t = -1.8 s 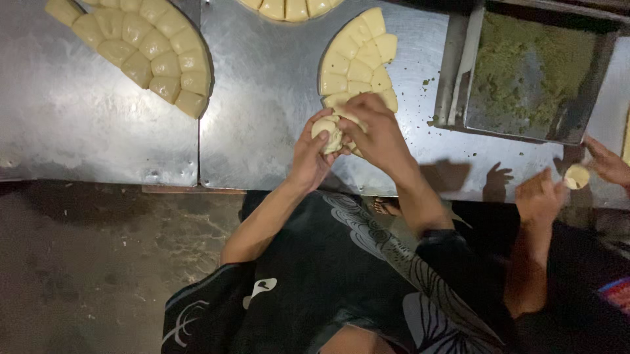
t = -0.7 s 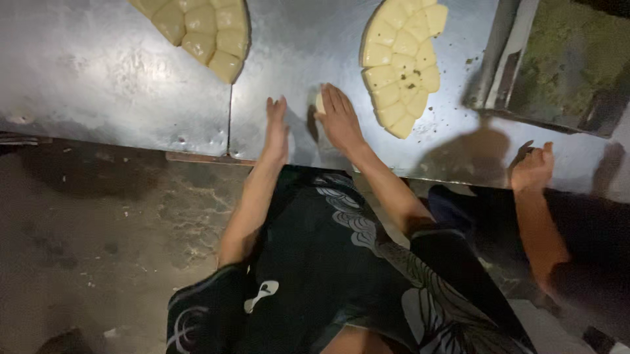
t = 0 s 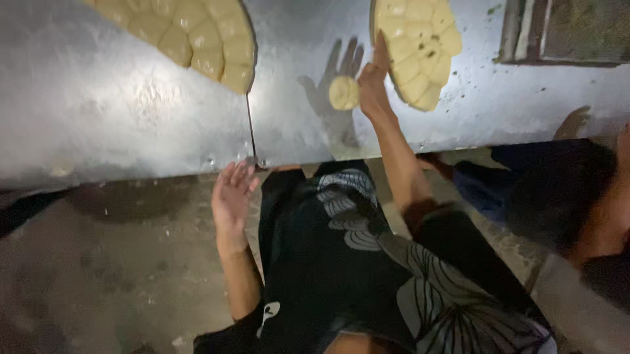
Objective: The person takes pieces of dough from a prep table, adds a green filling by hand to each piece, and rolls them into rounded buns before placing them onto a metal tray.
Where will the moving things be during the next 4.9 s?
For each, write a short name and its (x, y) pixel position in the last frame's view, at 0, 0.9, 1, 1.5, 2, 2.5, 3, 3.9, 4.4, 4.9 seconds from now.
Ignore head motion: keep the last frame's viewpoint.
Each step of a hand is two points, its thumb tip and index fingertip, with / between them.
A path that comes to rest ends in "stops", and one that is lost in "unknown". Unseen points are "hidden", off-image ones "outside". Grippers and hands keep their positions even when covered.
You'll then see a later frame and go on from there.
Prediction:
pale dough bun: (344, 92) outside outside hidden hidden hidden hidden outside stops
pale dough piece: (451, 41) (451, 41) (451, 41) (451, 41) (445, 57) (593, 42) (610, 78) outside outside outside
left hand: (219, 175)/(235, 161) (210, 112)/(227, 102) (206, 108)/(222, 99) (347, 89)/(341, 62) (373, 86)/(374, 58) (391, 85)/(386, 61) (387, 82)/(399, 91) (390, 75)/(392, 60) (379, 73)/(382, 58) (372, 43)/(377, 29)
right hand: (346, 65)/(375, 32) outside outside (439, 77)/(451, 67) (377, 82)/(390, 78) (434, 102)/(441, 83) (447, 86)/(436, 88) (524, 34)/outside (505, 41)/(513, 26) (512, 41)/(516, 38)

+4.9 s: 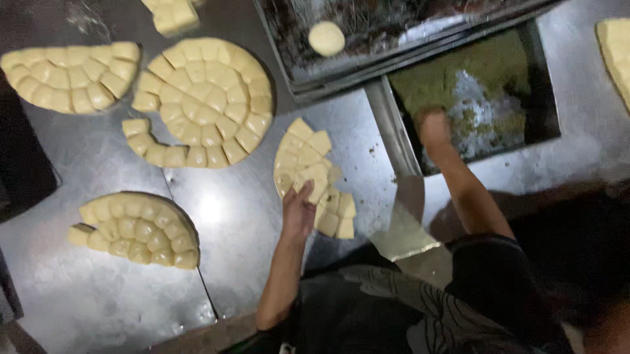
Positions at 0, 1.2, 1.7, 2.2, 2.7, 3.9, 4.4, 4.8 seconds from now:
pale dough piece: (312, 182) (428, 114) (432, 111) (416, 116) (415, 125) (405, 157) (386, 147) (392, 158)
left hand: (308, 182)/(309, 171) (419, 113)/(427, 109) (418, 107)/(425, 107) (417, 116)/(416, 112) (413, 119)/(417, 119) (407, 158)/(409, 148) (383, 140)/(393, 137) (377, 138)/(397, 144)
right hand: (420, 119)/(422, 115) (439, 136)/(439, 112) (447, 122)/(456, 102) (435, 121)/(432, 113) (425, 147)/(418, 139) (407, 151)/(419, 136) (408, 155)/(397, 145) (413, 162)/(399, 151)

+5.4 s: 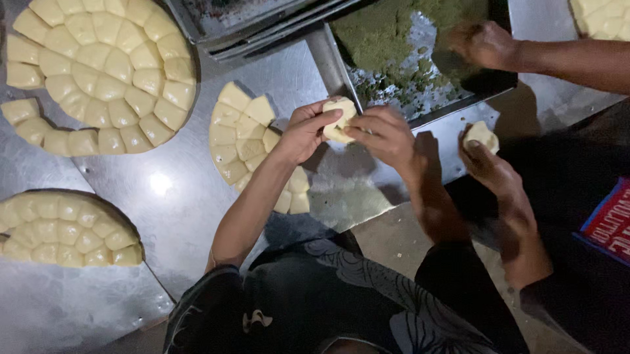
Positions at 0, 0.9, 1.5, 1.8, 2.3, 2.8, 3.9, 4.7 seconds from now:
pale dough piece: (339, 118) (324, 113) (325, 123) (328, 133) (325, 40) outside stops
pale dough piece: (260, 110) (260, 110) (260, 110) (260, 110) (260, 110) (260, 110) (260, 110) (256, 88)
left hand: (337, 111)/(344, 104) (326, 114)/(319, 93) (324, 117)/(330, 103) (328, 124)/(335, 115) (334, 160)/(332, 148) (278, 212)/(279, 198) (198, 212)/(207, 201) (255, 144)/(232, 126)
right hand: (355, 134)/(348, 129) (330, 139)/(328, 132) (337, 137)/(338, 131) (339, 121)/(348, 93) (341, 183)/(344, 169) (364, 166)/(399, 146) outside (264, 89)/(274, 74)

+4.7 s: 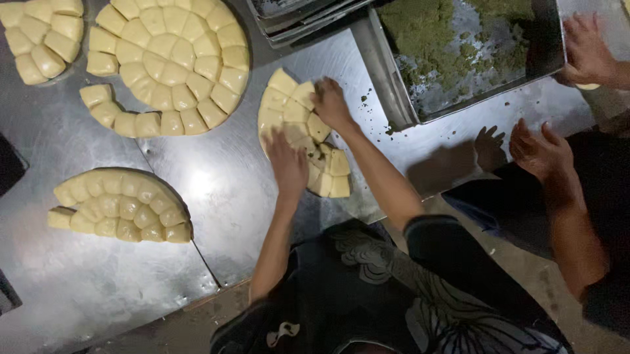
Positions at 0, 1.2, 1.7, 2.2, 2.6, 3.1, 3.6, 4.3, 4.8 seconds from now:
pale dough piece: (307, 94) (377, 151) (347, 160) (337, 150) (321, 154) (355, 96) (418, 53) (395, 57) (405, 65)
clump of green filling: hidden hidden hidden hidden hidden hidden (450, 54) (439, 74) (463, 70)
left hand: (302, 148)/(282, 130) (333, 151)/(355, 139) (338, 157)/(350, 144) (336, 152)/(336, 143) (320, 153)/(318, 145) (351, 103)/(352, 92) (411, 57)/(414, 51) (386, 60)/(388, 55) (397, 64)/(400, 57)
right hand: (312, 95)/(322, 80) (384, 122)/(376, 131) (334, 187)/(351, 134) (451, 38)/(450, 26) (436, 50)/(443, 39) (448, 63)/(449, 57) (466, 61)/(466, 47) (437, 76)/(448, 69) (467, 44)/(457, 67)

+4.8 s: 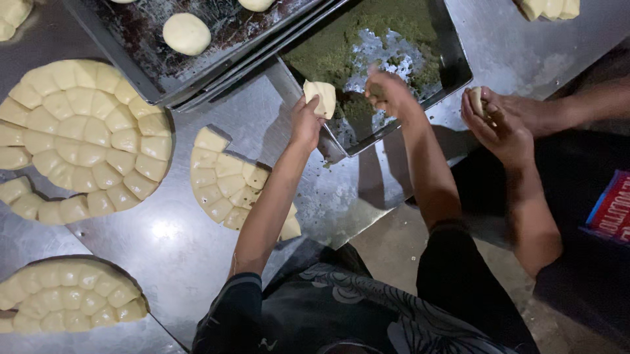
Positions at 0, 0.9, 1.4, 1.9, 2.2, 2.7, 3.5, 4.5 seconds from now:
pale dough piece: (320, 99) (320, 95) (323, 101) (303, 95) (312, 101) (303, 108) (315, 122) (302, 141)
clump of green filling: (376, 91) (322, 99) (324, 100) (304, 96) hidden hidden hidden hidden
left hand: (317, 96)/(320, 89) (316, 94)/(324, 92) (325, 99)/(326, 93) (302, 93)/(305, 90) (316, 100)/(317, 97) (300, 106)/(310, 102) (325, 131)/(325, 124) (292, 124)/(303, 116)
right hand: (372, 69)/(371, 90) (337, 107)/(327, 95) (335, 86)/(334, 81) (320, 128)/(304, 113) (334, 121)/(324, 115) (323, 122)/(321, 107) (329, 108)/(323, 103) (305, 153)/(298, 116)

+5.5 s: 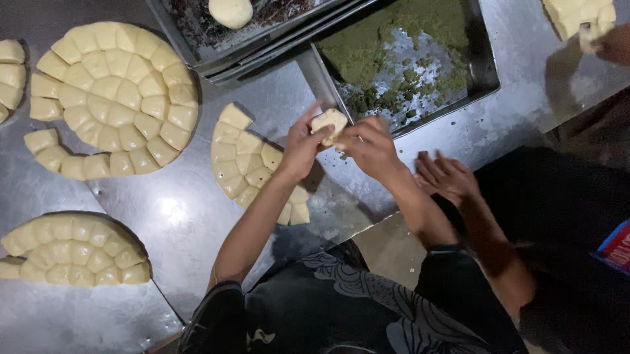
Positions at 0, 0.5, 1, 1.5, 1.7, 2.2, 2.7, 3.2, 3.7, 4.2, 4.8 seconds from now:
pale dough piece: (329, 126) (319, 128) (331, 132) (316, 136) (314, 128) (286, 142) (288, 161) (281, 178) (352, 191) (360, 193) (354, 111)
left hand: (331, 130)/(328, 111) (314, 122)/(312, 118) (325, 137)/(330, 118) (315, 132)/(311, 115) (314, 128)/(312, 111) (287, 142)/(277, 122) (297, 165)/(294, 144) (254, 165)/(284, 151) (312, 223)/(312, 208) (238, 260)/(253, 245) (215, 247)/(226, 234)
right hand: (340, 140)/(338, 137) (332, 140)/(335, 126) (331, 141)/(349, 117) (328, 133)/(330, 117) (323, 148)/(317, 134) (308, 175)/(298, 156) (293, 166)/(280, 160) (281, 205)/(267, 166) (339, 202)/(361, 175) (367, 170)/(385, 162) (353, 114)/(363, 104)

